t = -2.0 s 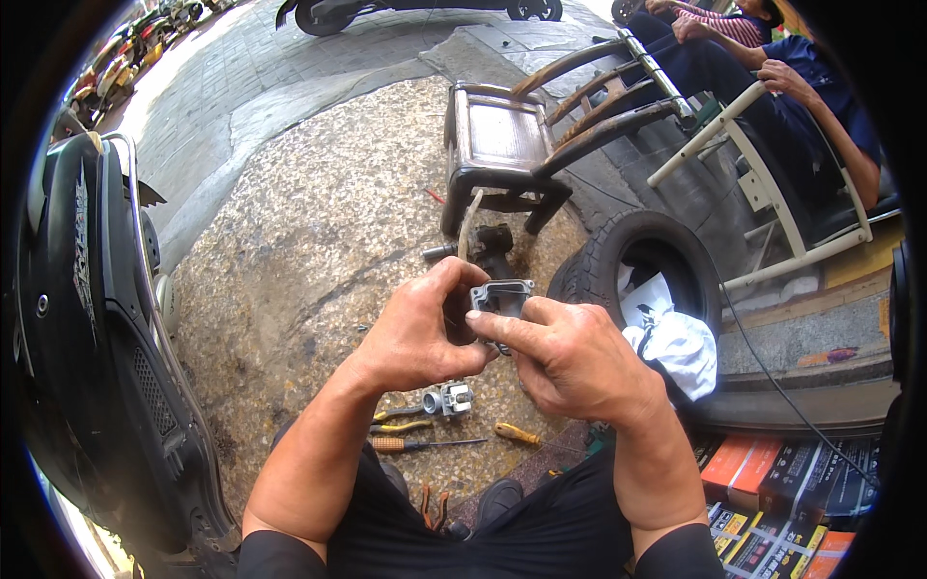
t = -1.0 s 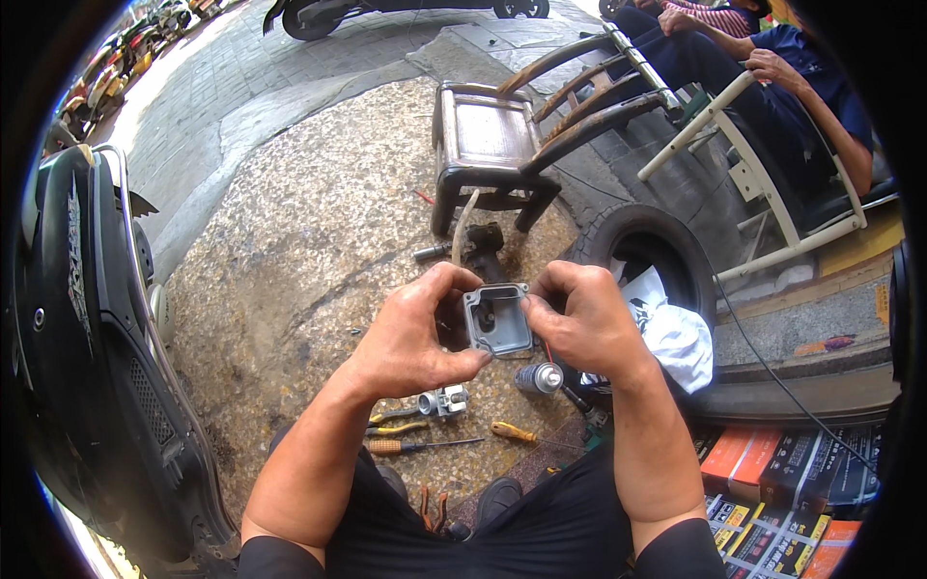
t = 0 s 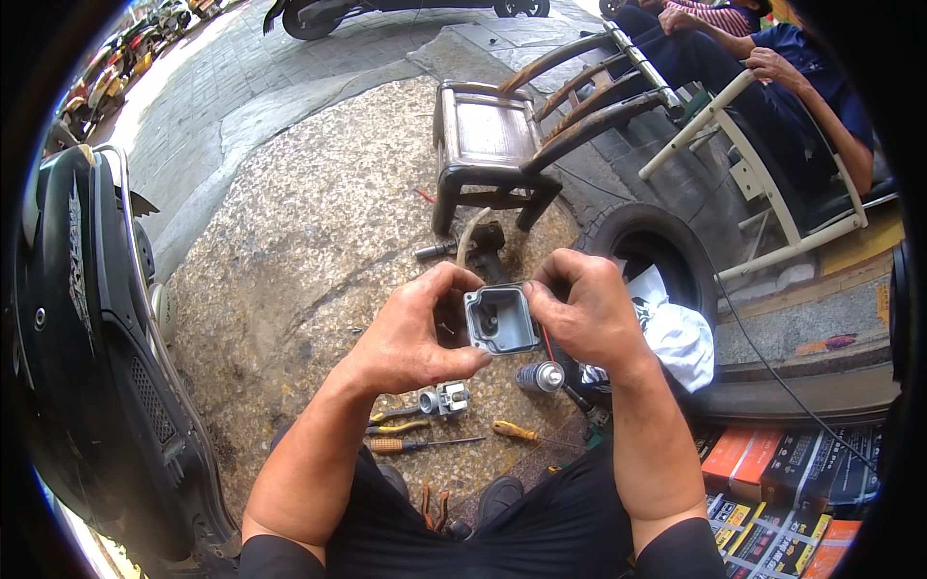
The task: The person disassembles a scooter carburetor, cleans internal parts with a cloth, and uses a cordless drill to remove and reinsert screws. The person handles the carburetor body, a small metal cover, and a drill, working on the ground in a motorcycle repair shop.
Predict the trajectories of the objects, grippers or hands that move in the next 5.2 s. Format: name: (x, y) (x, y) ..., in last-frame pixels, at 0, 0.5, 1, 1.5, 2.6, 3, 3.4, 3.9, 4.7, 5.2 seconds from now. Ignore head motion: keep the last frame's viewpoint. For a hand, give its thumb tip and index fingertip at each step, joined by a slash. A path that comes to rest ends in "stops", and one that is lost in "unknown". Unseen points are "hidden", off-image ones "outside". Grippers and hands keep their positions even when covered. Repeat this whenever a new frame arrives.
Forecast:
metal carburetor float bowl with drain hose: (500, 317) (497, 307) (495, 304) (490, 298) (493, 294) (495, 297) (493, 303) (499, 305) (501, 310) (496, 301)
left hand: (485, 356)/(479, 297) (487, 346)/(478, 288) (485, 343)/(475, 285) (484, 337)/(470, 277) (485, 341)/(468, 276) (483, 341)/(470, 278) (486, 347)/(474, 282) (488, 346)/(473, 280) (490, 352)/(477, 283) (486, 340)/(469, 276)
right hand: (527, 286)/(538, 288) (520, 341)/(518, 324) (510, 344)/(508, 332) (515, 345)/(503, 324) (508, 345)/(473, 301) (510, 340)/(479, 292) (514, 333)/(487, 285) (538, 306)/(514, 266) (545, 310)/(513, 274) (539, 318)/(522, 275)

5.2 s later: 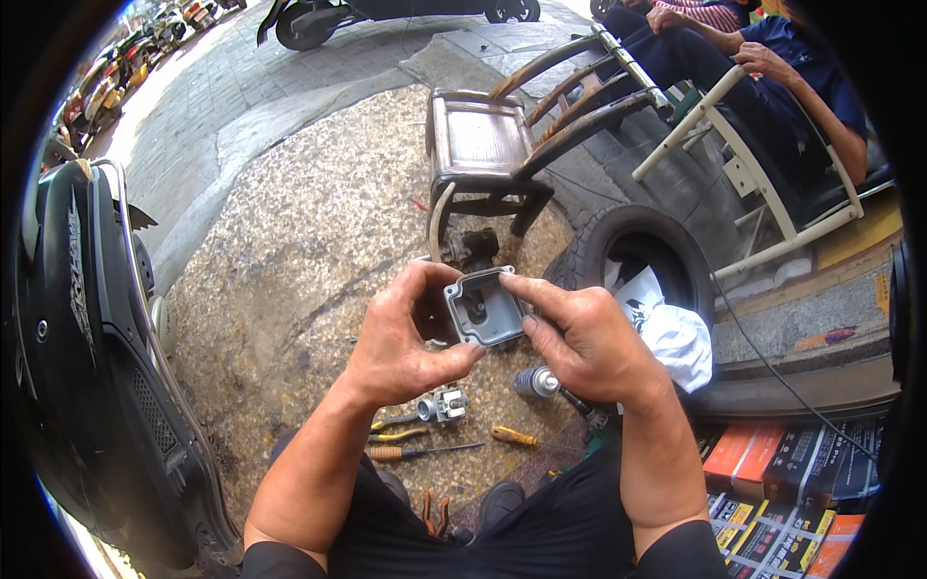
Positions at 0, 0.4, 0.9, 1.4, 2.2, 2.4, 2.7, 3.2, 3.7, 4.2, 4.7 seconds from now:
metal carburetor float bowl with drain hose: (485, 308) (493, 310) (483, 298) (479, 293) (480, 290) (481, 292) (482, 293) (479, 295) (482, 304) (492, 327) (491, 331)
left hand: (476, 347)/(459, 284) (480, 350)/(461, 285) (478, 338)/(455, 274) (456, 305)/(452, 269) (446, 301)/(450, 270) (453, 309)/(454, 271) (462, 318)/(457, 273) (446, 300)/(452, 271) (457, 309)/(464, 282) (469, 318)/(472, 306) (465, 313)/(468, 307)
right hand: (528, 323)/(511, 282) (528, 284)/(519, 258) (513, 307)/(497, 284) (503, 308)/(488, 284) (477, 321)/(481, 277) (475, 324)/(479, 278) (476, 324)/(480, 280) (467, 327)/(476, 280) (481, 291)/(496, 264) (476, 305)/(484, 298) (485, 300)/(480, 300)

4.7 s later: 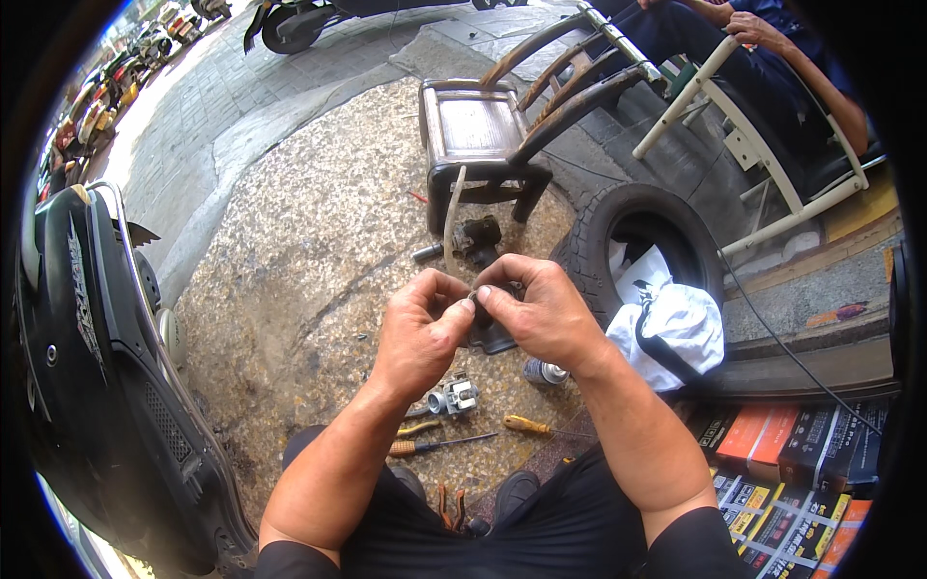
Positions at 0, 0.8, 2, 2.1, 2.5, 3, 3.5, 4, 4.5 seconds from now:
metal carburetor float bowl with drain hose: (492, 321) (473, 312) (487, 260) (490, 258) (500, 251) (511, 249) (504, 265) (513, 256) (436, 294)
carburetor body: (453, 395) (453, 395) (453, 395) (453, 395) (453, 395) (453, 396) (454, 395) (427, 356) (288, 185)
left hand: (464, 304)/(467, 299) (445, 287)/(447, 291) (543, 286)/(497, 196) (546, 287)/(494, 191) (388, 297)/(376, 303) (435, 383)/(419, 388) (442, 379)/(428, 377) (399, 349)/(394, 334) (283, 272)/(236, 182)
right hand: (484, 290)/(479, 291) (487, 279)/(472, 280) (459, 330)/(447, 262) (463, 327)/(449, 256) (507, 293)/(497, 221) (528, 294)/(510, 217) (515, 306)/(500, 235) (531, 301)/(511, 227) (461, 333)/(431, 265)

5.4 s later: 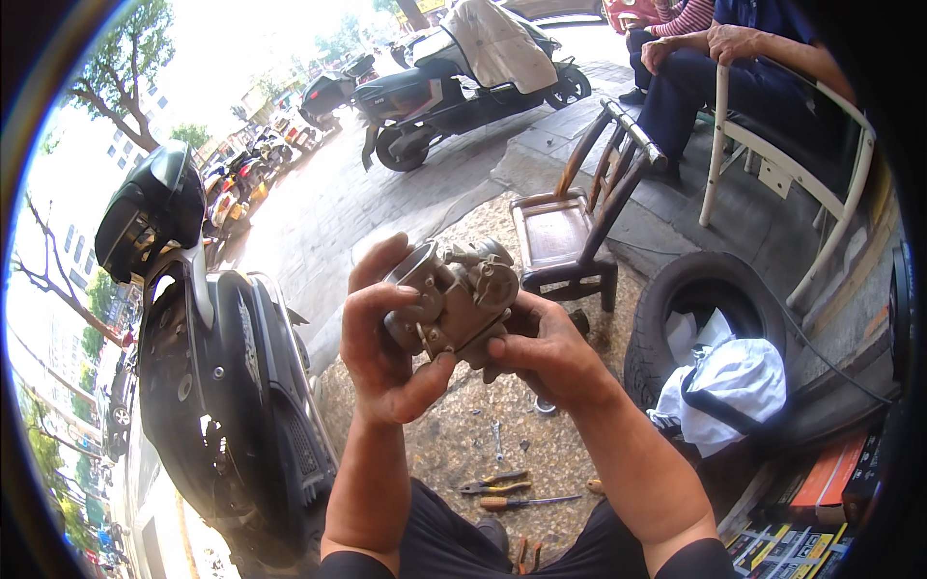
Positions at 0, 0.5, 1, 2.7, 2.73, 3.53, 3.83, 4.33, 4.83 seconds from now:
metal carburetor float bowl with drain hose: (485, 345) (499, 346) (495, 337) (474, 348) (476, 349) (373, 348) (390, 429) (403, 458) (428, 444)
carburetor body: (452, 294) (531, 297) (538, 321) (496, 367) (492, 370) (384, 374) (397, 434) (404, 464) (420, 452)
small metal screw: hidden hidden hidden hidden hidden hidden (536, 410) (491, 426) (454, 454)
left hand: (445, 362)/(404, 284) (453, 360)/(424, 285) (452, 278)/(429, 217) (481, 388)/(405, 292) (486, 390)/(403, 296) (371, 350)/(387, 338) (379, 433)/(392, 422) (394, 462)/(404, 451) (422, 452)/(423, 436)
right hand: (487, 344)/(467, 309) (506, 343)/(471, 304) (514, 334)/(482, 309) (460, 371)/(471, 355) (463, 371)/(472, 357) (493, 369)/(495, 370) (542, 412)/(538, 407) (490, 430)/(492, 426) (460, 452)/(454, 445)

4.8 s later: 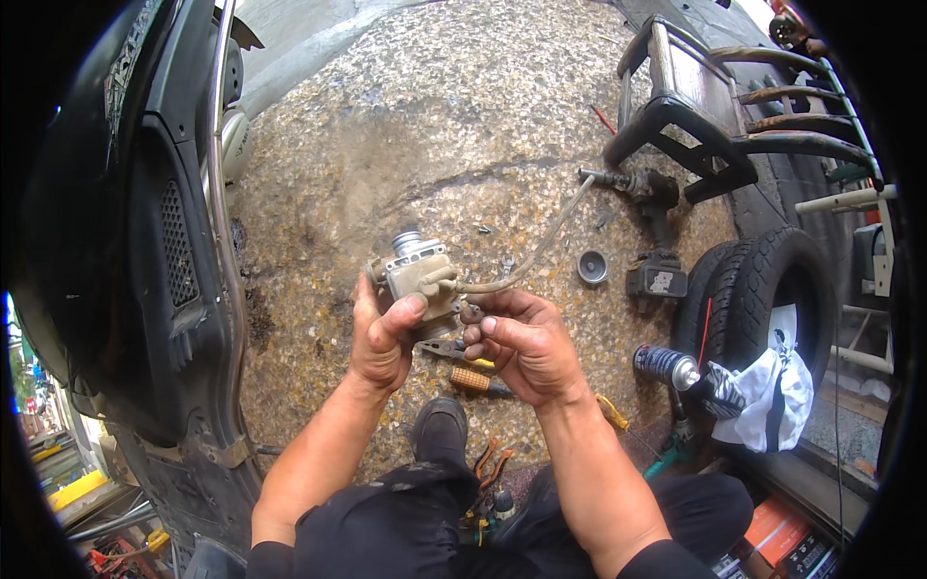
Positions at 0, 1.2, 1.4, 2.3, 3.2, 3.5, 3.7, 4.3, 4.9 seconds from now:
metal carburetor float bowl with drain hose: (424, 281) (361, 277) (373, 274) (445, 307) (413, 319) (408, 323) (418, 318) (454, 335) (462, 325)
carburetor body: (423, 310) (374, 306) (385, 302) (425, 277) (400, 295) (394, 298) (405, 291) (426, 310) (449, 299)
small metal screw: hidden (563, 237) (534, 242) (471, 282) hidden hidden hidden hidden hidden
small metal screw: (482, 230) (482, 230) (482, 230) (482, 230) (481, 229) (496, 229) (507, 220) (437, 301) hidden
left hand: (416, 302)/(411, 257) (345, 292)/(353, 260) (367, 288)/(360, 254) (454, 336)/(401, 262) (410, 340)/(386, 289) (405, 342)/(378, 291) (415, 337)/(392, 284) (465, 358)/(431, 292) (460, 346)/(441, 287)
right hand: (482, 317)/(470, 297) (566, 250)/(561, 242) (536, 244)/(533, 236) (477, 285)/(473, 280) (496, 234)/(485, 232) (492, 219)/(495, 217) (522, 220)/(511, 217) (456, 309)/(440, 299) (493, 270)/(470, 258)

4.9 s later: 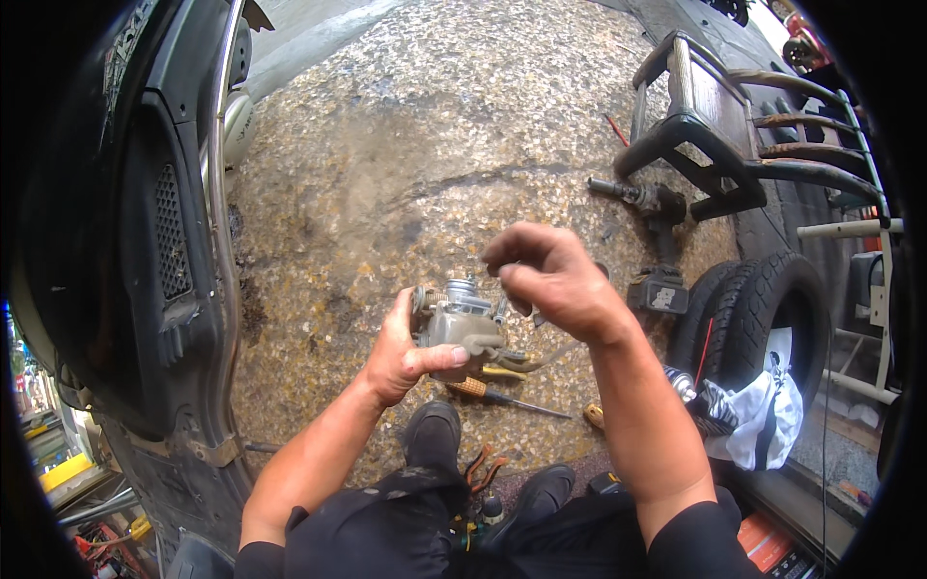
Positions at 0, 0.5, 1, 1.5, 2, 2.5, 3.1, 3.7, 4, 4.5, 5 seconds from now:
metal carburetor float bowl with drain hose: (466, 333) (439, 275) (466, 268) (484, 274) (469, 269) (486, 278) (496, 282) (482, 245) (472, 219) (431, 215) (428, 247)
carburetor body: (455, 305) (438, 305) (466, 299) (474, 288) (471, 256) (482, 260) (494, 260) (475, 217) (464, 193) (430, 239) (400, 231)
teal cordless drill: (490, 515) (490, 515) (490, 515) (490, 515) (490, 515) (490, 515) (490, 515) (475, 528) (481, 516) (492, 465) (529, 401)
left hand: (465, 356)/(445, 291) (434, 291)/(427, 252) (463, 283)/(458, 245) (487, 291)/(460, 248) (465, 289)/(461, 246) (486, 297)/(477, 244) (496, 303)/(496, 257) (478, 267)/(461, 205) (467, 232)/(460, 192) (421, 230)/(426, 195) (414, 272)/(394, 213)
right hand: (504, 279)/(481, 265) (542, 322)/(542, 295) (535, 311)/(538, 299) (517, 300)/(530, 299) (487, 296)/(494, 289) (501, 304)/(505, 305) (517, 308)/(515, 304) (478, 501)/(486, 502) (494, 502)/(498, 505) (488, 419)/(489, 414) (521, 427)/(527, 434)

